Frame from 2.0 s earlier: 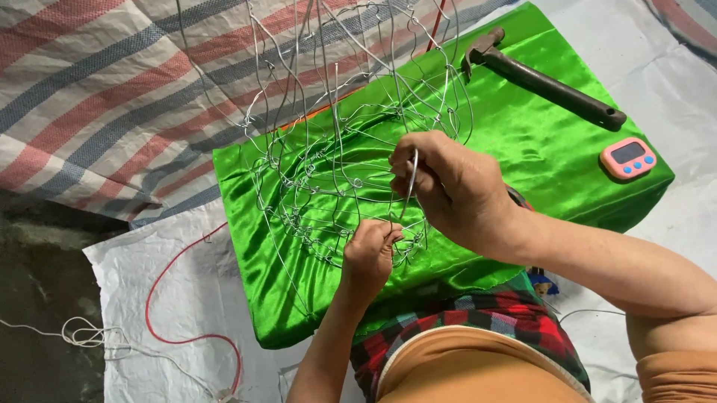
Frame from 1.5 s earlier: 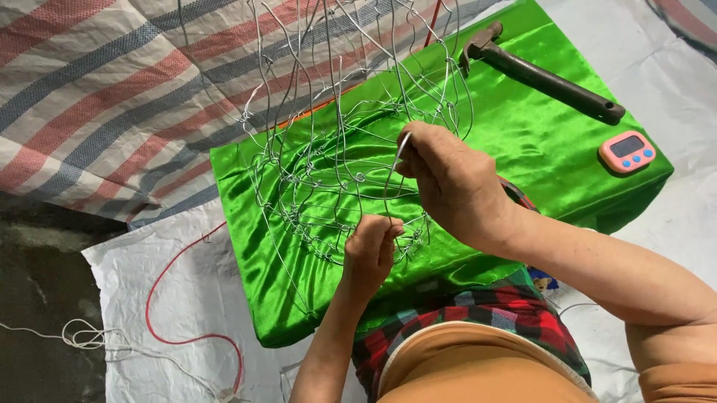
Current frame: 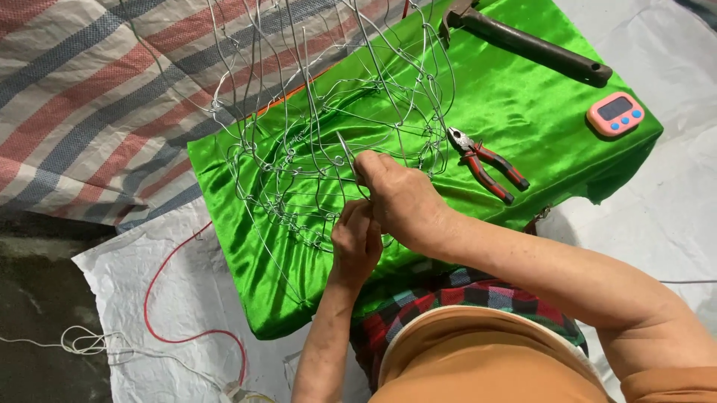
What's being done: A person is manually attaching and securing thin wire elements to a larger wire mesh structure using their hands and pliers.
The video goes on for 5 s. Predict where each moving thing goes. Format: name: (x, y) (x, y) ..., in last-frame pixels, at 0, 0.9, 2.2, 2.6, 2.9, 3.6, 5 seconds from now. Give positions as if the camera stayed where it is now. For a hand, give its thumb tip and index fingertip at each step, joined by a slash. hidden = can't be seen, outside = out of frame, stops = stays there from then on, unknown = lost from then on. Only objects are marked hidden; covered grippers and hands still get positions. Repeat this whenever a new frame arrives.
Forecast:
wire mesh basket frame: (336, 129) (335, 127) (327, 137) (327, 142) (327, 144) (325, 136) (330, 135)
thin silver wire strand: (354, 162) (362, 183) (385, 290) (389, 313) (401, 318) (395, 314) (395, 289)
left hand: (377, 216)/(381, 211) (377, 209)/(380, 206) (365, 206)/(363, 200) (365, 205)/(365, 199) (366, 197)/(370, 196) (359, 184)/(359, 182) (362, 180)/(365, 179)
right hand: (368, 198)/(363, 179) (385, 215)/(378, 228) (399, 355)/(412, 350) (402, 297)/(375, 278) (380, 318)/(381, 300) (410, 376)/(430, 375) (399, 338)/(393, 342)

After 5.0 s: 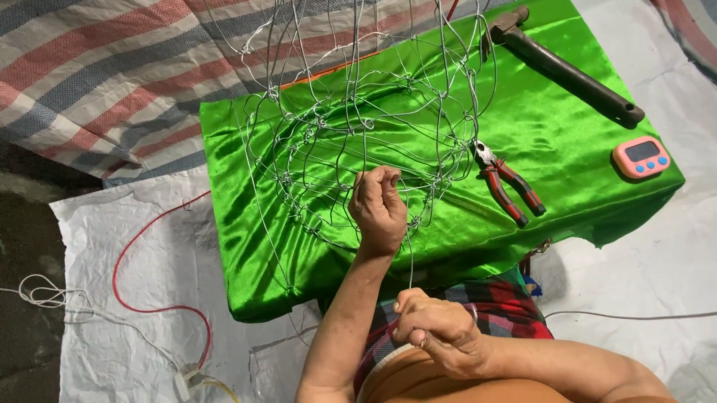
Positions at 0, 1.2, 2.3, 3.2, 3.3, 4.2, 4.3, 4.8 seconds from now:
wire mesh basket frame: (367, 121) (369, 118) (366, 117) (352, 125) (352, 127) (363, 147) stops
thin silver wire strand: (411, 285) (463, 295) (410, 278) (384, 121) hidden hidden hidden hidden
left hand: (391, 172)/(393, 172) (419, 190)/(396, 167) (404, 170)/(405, 160) (400, 196)/(409, 187) (404, 199)/(411, 189) (388, 256)/(386, 244) (390, 256)/(391, 246) (398, 244)/(404, 241)
right hand: (409, 336)/(400, 340) (450, 310)/(430, 330) (404, 322)/(405, 345) outside/(396, 28) unknown

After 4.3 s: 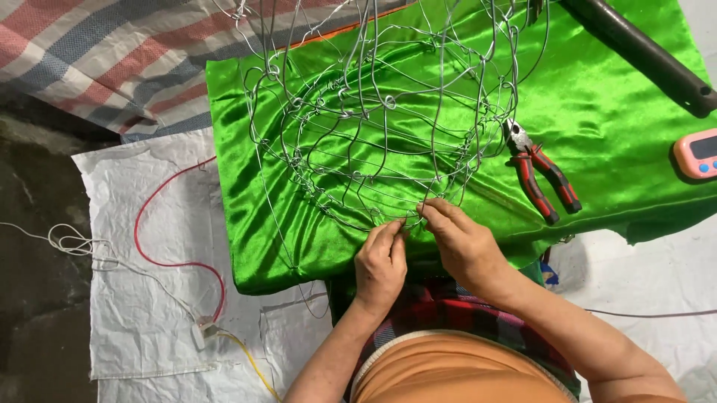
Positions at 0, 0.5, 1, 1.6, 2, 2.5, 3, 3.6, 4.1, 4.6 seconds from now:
wire mesh basket frame: (383, 109) (382, 103) (377, 102) (374, 98) (374, 96) (377, 80) (378, 78) (380, 77) (387, 76) (381, 77)
left hand: (399, 233)/(401, 223) (409, 222)/(416, 219) (417, 224)/(419, 223) (415, 223)/(414, 230) (407, 222)/(408, 231) (411, 221)/(414, 224) (407, 231)/(415, 213) (405, 228)/(414, 224) (397, 233)/(403, 214) (382, 206)/(377, 185)
right hand: (429, 222)/(419, 207) (424, 218)/(410, 202) (431, 217)/(407, 205) (420, 216)/(402, 215) (406, 213)/(397, 213) (420, 231)/(401, 209) (421, 231)/(400, 213) (411, 224)/(401, 204) (414, 230)/(403, 205) (416, 232)/(398, 201)

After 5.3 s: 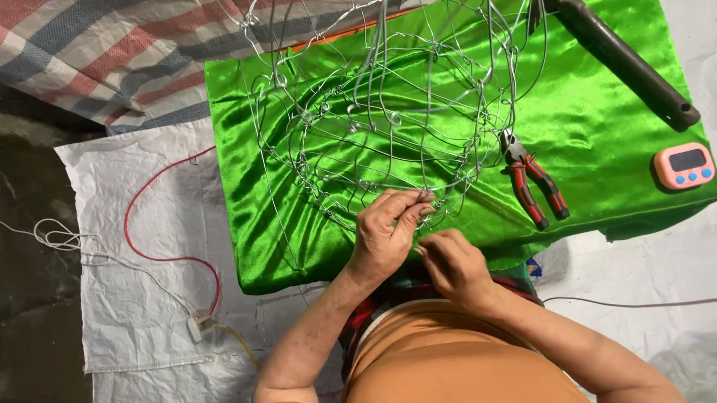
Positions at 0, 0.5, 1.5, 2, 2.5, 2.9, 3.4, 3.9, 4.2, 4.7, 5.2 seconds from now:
wire mesh basket frame: (387, 112) (387, 115) (390, 123) (389, 121) (385, 108) (392, 88) (397, 91) (399, 85) (395, 88) stops
left hand: (429, 202)/(431, 201) (430, 204)/(436, 199) (401, 234)/(400, 225) (413, 216)/(415, 197) (421, 197)/(429, 187) (428, 199)/(434, 180) (377, 209)/(374, 196) (390, 131)/(381, 111) (361, 122)/(362, 116) (315, 107)/(308, 75) (392, 128)/(374, 89)
right hand: (422, 250)/(422, 237) (413, 247)/(424, 245) (415, 239)/(419, 227) (420, 239)/(424, 221) (422, 234)/(428, 227) (456, 210)/(463, 183) (424, 166)/(418, 141) (424, 168)/(419, 145) (406, 169)/(407, 149) stops

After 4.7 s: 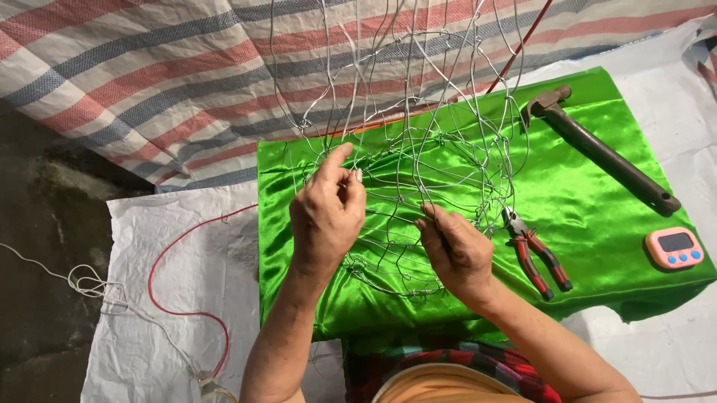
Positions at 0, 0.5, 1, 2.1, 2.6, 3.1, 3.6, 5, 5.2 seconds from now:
thin silver wire strand: hidden hidden hidden hidden hidden hidden (467, 174) (481, 93) (483, 93)
left hand: (352, 174)/(349, 152) (410, 192)/(398, 164) (374, 190)/(383, 173) (427, 198)/(405, 179) (425, 191)/(410, 188) (424, 193)/(405, 179) (428, 193)/(401, 188) (427, 209)/(407, 198) (423, 216)/(417, 202)
right hand: (418, 222)/(420, 207) (419, 223)/(421, 208) (420, 222)/(420, 206) (419, 232)/(421, 232) (421, 226)/(424, 200) (430, 217)/(427, 203) (476, 186)/(469, 165) (500, 101)/(506, 88) (507, 86)/(510, 90)

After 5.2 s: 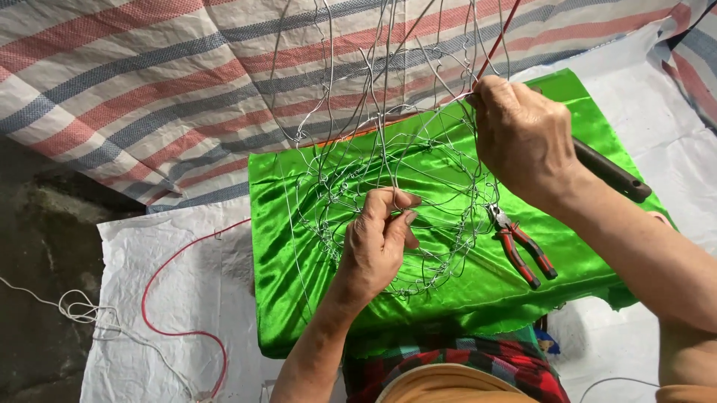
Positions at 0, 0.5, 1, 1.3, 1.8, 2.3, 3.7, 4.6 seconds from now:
wire mesh basket frame: (394, 168) (394, 168) (394, 171) (392, 169) (392, 172) (397, 169) (414, 169) (415, 170)
thin silver wire strand: (457, 98) (481, 125) (485, 119) (461, 128) (428, 147) (420, 173) (444, 175) (464, 273)
left hand: (411, 216)/(405, 204) (434, 237)/(408, 206) (428, 229)/(399, 206) (425, 235)/(405, 215) (436, 233)/(416, 217) (425, 225)/(411, 213) (429, 212)/(421, 205) (442, 213)/(435, 204)
right hand: (479, 91)/(481, 94) (495, 114)/(488, 108) (507, 103)/(503, 98) (483, 122)/(475, 114) (439, 143)/(431, 137) (433, 186)/(423, 194) (448, 230)/(439, 223) (472, 324)/(473, 318)

